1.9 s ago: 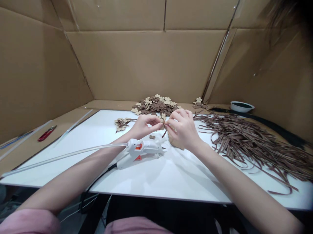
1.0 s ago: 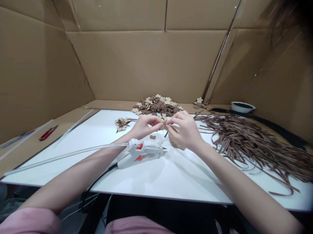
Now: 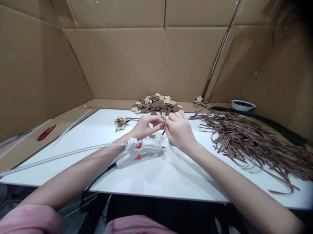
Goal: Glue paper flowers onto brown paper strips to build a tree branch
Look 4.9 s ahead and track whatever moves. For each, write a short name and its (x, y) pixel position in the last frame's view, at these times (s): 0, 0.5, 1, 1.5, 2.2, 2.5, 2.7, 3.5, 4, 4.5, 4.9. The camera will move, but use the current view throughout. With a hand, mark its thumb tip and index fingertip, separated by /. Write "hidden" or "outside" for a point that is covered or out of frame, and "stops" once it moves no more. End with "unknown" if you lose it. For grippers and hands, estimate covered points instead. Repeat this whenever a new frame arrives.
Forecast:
right hand: (166, 124)/(165, 129) (166, 126)/(166, 130) (167, 124)/(168, 129) (167, 125)/(167, 129) (167, 125)/(168, 130) (171, 120)/(173, 124) (174, 116)/(177, 124) (163, 130)/(164, 134) (164, 130)/(163, 134) (163, 129)/(165, 134) (162, 129)/(165, 134)

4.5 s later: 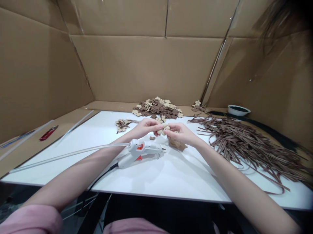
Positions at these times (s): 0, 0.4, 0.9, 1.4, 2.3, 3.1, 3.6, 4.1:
paper flower with brown strip stem: (163, 128) (164, 128) (161, 130) (158, 128) (162, 126) (161, 119) (160, 121) (161, 123)
left hand: (164, 128)/(161, 133) (163, 127)/(160, 132) (162, 130)/(159, 132) (159, 125)/(156, 130) (162, 125)/(158, 130) (157, 119)/(154, 124) (158, 120)/(155, 126) (160, 122)/(157, 127)
right hand: (163, 132)/(165, 136) (162, 132)/(165, 137) (161, 133)/(166, 139) (163, 130)/(165, 135) (174, 128)/(172, 128) (176, 144)/(161, 145) (173, 131)/(174, 135) (177, 120)/(177, 125)

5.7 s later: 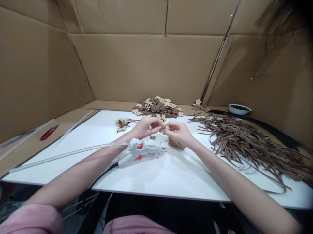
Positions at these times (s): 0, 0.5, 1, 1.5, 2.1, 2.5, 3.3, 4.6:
paper flower with brown strip stem: (164, 127) (165, 127) (164, 127) (164, 127) (164, 128) (164, 127) (163, 127) (128, 122)
left hand: (162, 128)/(162, 129) (163, 127)/(162, 128) (161, 127)/(161, 128) (162, 127)/(161, 129) (161, 127)/(160, 129) (161, 128)/(160, 129) (161, 124)/(159, 123) (123, 118)/(122, 119)
right hand: (164, 131)/(165, 133) (165, 130)/(166, 133) (164, 130)/(166, 133) (164, 130)/(167, 134) (163, 130)/(164, 132) (163, 130)/(165, 133) (164, 130)/(160, 130) (174, 112)/(177, 123)

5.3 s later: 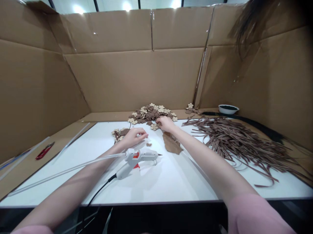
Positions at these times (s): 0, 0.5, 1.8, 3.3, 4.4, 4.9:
paper flower cutout: (159, 123) (155, 127) (150, 134) (145, 129) (146, 137) (147, 137)
brown paper strip: hidden hidden hidden (152, 126) (157, 136) (157, 138)
left hand: (149, 134)/(148, 138) (154, 131)/(155, 127) (150, 132)/(152, 131) (149, 121)/(148, 125) (155, 128)/(155, 131) (155, 128)/(152, 134)

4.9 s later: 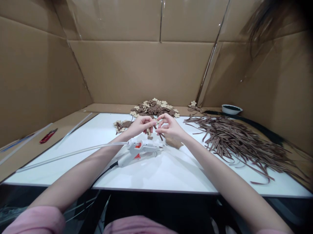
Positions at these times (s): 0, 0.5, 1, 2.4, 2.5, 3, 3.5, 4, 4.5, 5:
paper flower cutout: (149, 130) (147, 129) (147, 130) (151, 133) (153, 129) (156, 125) stops
brown paper strip: (158, 131) (157, 131) (157, 132) (161, 138) stops
left hand: (158, 122)/(154, 128) (157, 122)/(151, 127) (157, 124)/(151, 127) (159, 126)/(155, 128) (157, 127)/(156, 126) (156, 126)/(156, 120) (157, 126)/(157, 122) (158, 129)/(157, 123) (157, 126)/(154, 121) (156, 126)/(153, 120)
right hand: (155, 132)/(159, 121) (156, 134)/(157, 131) (157, 135)/(157, 134) (155, 132)/(156, 135) (156, 132)/(157, 136) stops

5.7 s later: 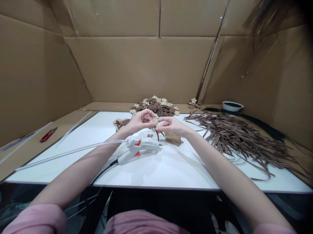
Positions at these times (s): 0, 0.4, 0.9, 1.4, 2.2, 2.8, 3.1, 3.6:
white hot glue gun: (138, 147) (138, 147) (138, 147) (137, 143) (136, 137) stops
paper flower cutout: (156, 122) (158, 124) (159, 120) (169, 120) (164, 126) stops
brown paper strip: (159, 135) (159, 136) (163, 132) (172, 132) (167, 137) stops
left hand: (157, 124)/(154, 118) (159, 126)/(157, 120) (138, 128)/(140, 127) unknown
right hand: (157, 131)/(154, 125) (154, 132)/(154, 123) (158, 128)/(160, 127) (168, 126)/(168, 124) (162, 132)/(162, 129) stops

